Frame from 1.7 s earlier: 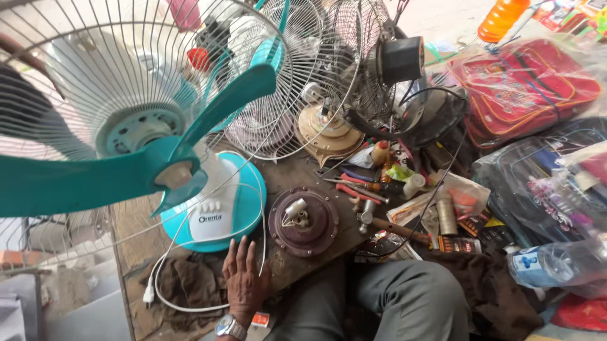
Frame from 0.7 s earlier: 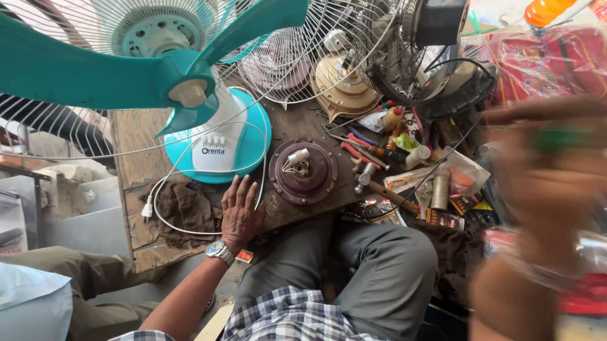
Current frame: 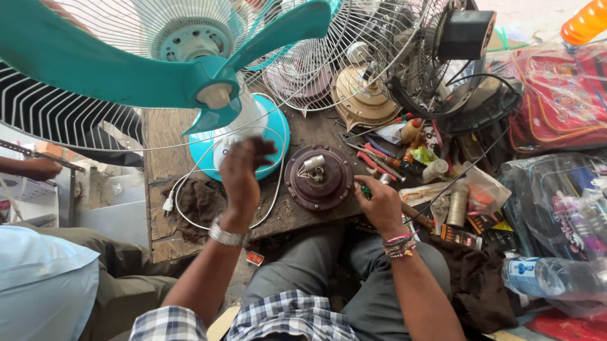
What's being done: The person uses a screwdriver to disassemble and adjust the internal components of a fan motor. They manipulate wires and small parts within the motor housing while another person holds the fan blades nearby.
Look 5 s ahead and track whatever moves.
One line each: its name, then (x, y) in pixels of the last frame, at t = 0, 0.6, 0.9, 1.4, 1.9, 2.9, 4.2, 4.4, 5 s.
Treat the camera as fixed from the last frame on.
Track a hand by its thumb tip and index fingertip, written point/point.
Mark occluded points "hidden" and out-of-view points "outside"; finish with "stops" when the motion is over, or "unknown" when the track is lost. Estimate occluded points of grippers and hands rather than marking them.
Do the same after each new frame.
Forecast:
maroon round fan motor: (319, 178) (319, 178) (319, 178) (319, 178) (319, 178) (335, 179) (335, 174) (343, 169) (342, 147)
green-handled screwdriver: (365, 190) (361, 192) (362, 191) (362, 190) (358, 189) (376, 183) (397, 167) (412, 168) (373, 170)
teal three-blade fan propeller: (211, 85) (217, 85) (216, 82) (216, 82) (217, 86) (255, 85) stops
white fan blade cap: (215, 96) (223, 96) (221, 96) (221, 94) (212, 101) (228, 94) stops
left hand: (246, 144)/(261, 139) (207, 100)/(241, 97) (210, 99)/(233, 101) (205, 102)/(245, 96) (207, 104)/(222, 109) (317, 186)/(309, 161) (334, 160)/(323, 158) (321, 145)/(321, 151) (314, 154)/(319, 150)
right hand: (356, 187)/(357, 178) (353, 188)/(354, 181) (353, 188)/(355, 180) (353, 187)/(355, 179) (353, 189)/(354, 181) (362, 183)/(372, 175) (388, 163)/(395, 161) (414, 161)/(412, 163) (353, 173)/(371, 151)

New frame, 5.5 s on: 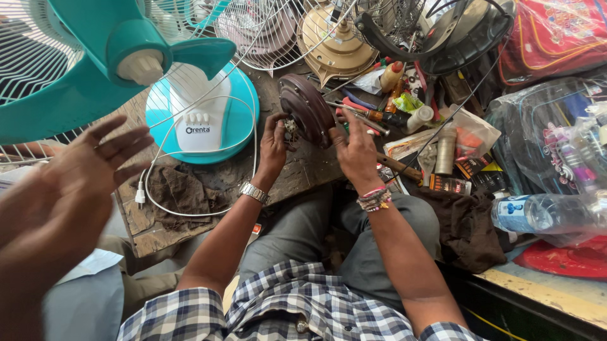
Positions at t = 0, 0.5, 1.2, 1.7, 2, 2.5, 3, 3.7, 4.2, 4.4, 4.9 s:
green-handled screwdriver: (345, 128) (349, 135) (315, 132) (315, 130) (313, 130) (305, 132) (303, 131) (316, 124) (310, 128) stops
right hand: (332, 128)/(344, 108) (346, 140)/(358, 126) (312, 134)/(320, 123) (310, 134)/(318, 123) (308, 130)/(316, 122) (303, 132)/(310, 132) (303, 132)/(311, 125) (314, 130)/(316, 120) (307, 132)/(312, 124) stops

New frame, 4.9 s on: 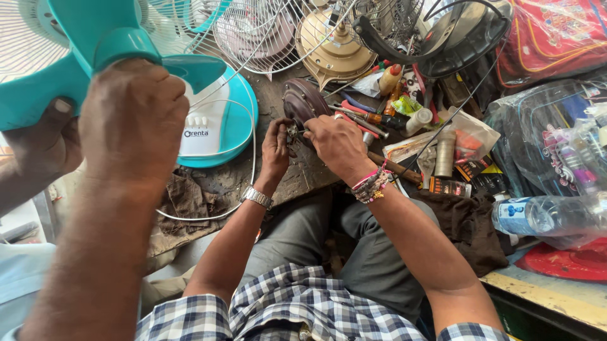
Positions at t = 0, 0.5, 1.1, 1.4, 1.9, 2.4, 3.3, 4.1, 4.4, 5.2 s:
right hand: (304, 135)/(309, 130) (299, 127)/(312, 127) (302, 121)/(305, 114) (299, 131)/(303, 116) (310, 133)/(308, 123) (309, 131)/(313, 122) (303, 131)/(313, 130) (308, 130)/(314, 122) (306, 130)/(313, 124) (301, 132)/(308, 127)

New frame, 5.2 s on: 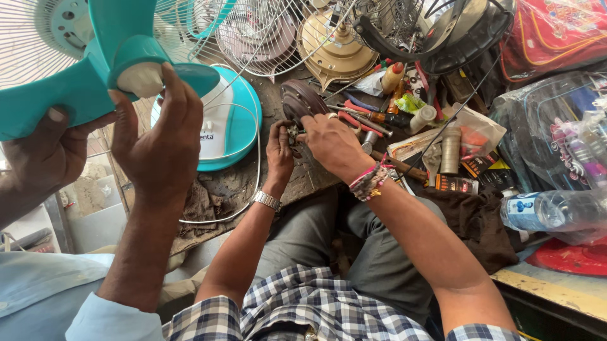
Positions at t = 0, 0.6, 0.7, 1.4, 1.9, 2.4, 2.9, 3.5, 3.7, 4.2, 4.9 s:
maroon round fan motor: (303, 107) (302, 106) (302, 106) (304, 106) (310, 123) (309, 129) (312, 127) (321, 123) (321, 124) (320, 125) (314, 128)
green-handled screwdriver: hidden hidden hidden hidden (350, 91) hidden hidden (353, 128) (352, 130) (352, 131) (345, 134)
left hand: (284, 128)/(291, 123) (285, 128)/(291, 122) (285, 128)/(290, 123) (286, 128)/(292, 123) (285, 104)/(293, 112) (289, 105)/(296, 111) (287, 131)/(281, 111) (304, 118)/(302, 110) (308, 117)/(304, 109) (306, 117)/(302, 116) (297, 123)/(291, 122)
right hand: (303, 134)/(310, 129) (309, 128)/(300, 114) (304, 135)/(299, 113) (312, 133)/(314, 131) (350, 102)/(352, 83) (313, 153)/(314, 108) (316, 149)/(323, 104) (327, 142)/(339, 99) (327, 142)/(339, 100) (326, 144)/(337, 101) (320, 150)/(329, 107)

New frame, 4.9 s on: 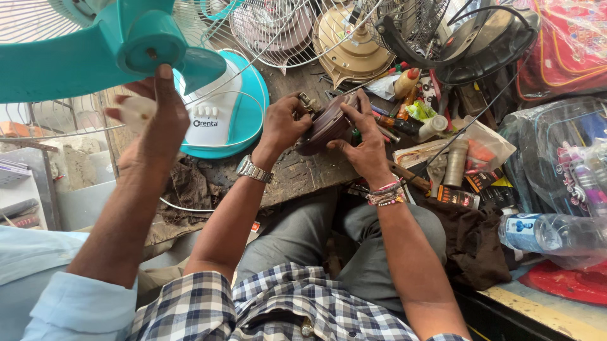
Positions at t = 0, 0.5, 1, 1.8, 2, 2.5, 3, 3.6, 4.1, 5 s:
maroon round fan motor: (324, 124) (322, 125) (322, 125) (322, 127) (322, 127) (319, 128) (317, 130) (325, 141) (314, 128) (316, 130)
green-handled screwdriver: (355, 134) (348, 139) (343, 142) (345, 141) (344, 142) (338, 148) (333, 150) (346, 166) (336, 142) (332, 140)
left hand: (307, 117)/(301, 116) (304, 118)/(298, 116) (305, 118)/(299, 117) (304, 118)/(300, 114) (305, 119)/(302, 116) (303, 119)/(299, 117) (303, 120)/(300, 115) (307, 137)/(309, 128) stops
right hand: (327, 147)/(343, 105) (319, 152)/(334, 110) (316, 155)/(328, 113) (319, 153)/(333, 113) (319, 154)/(333, 114) (314, 158)/(323, 120) (311, 159)/(321, 121) (318, 172)/(361, 133) (333, 150)/(340, 138) (328, 141)/(334, 136)

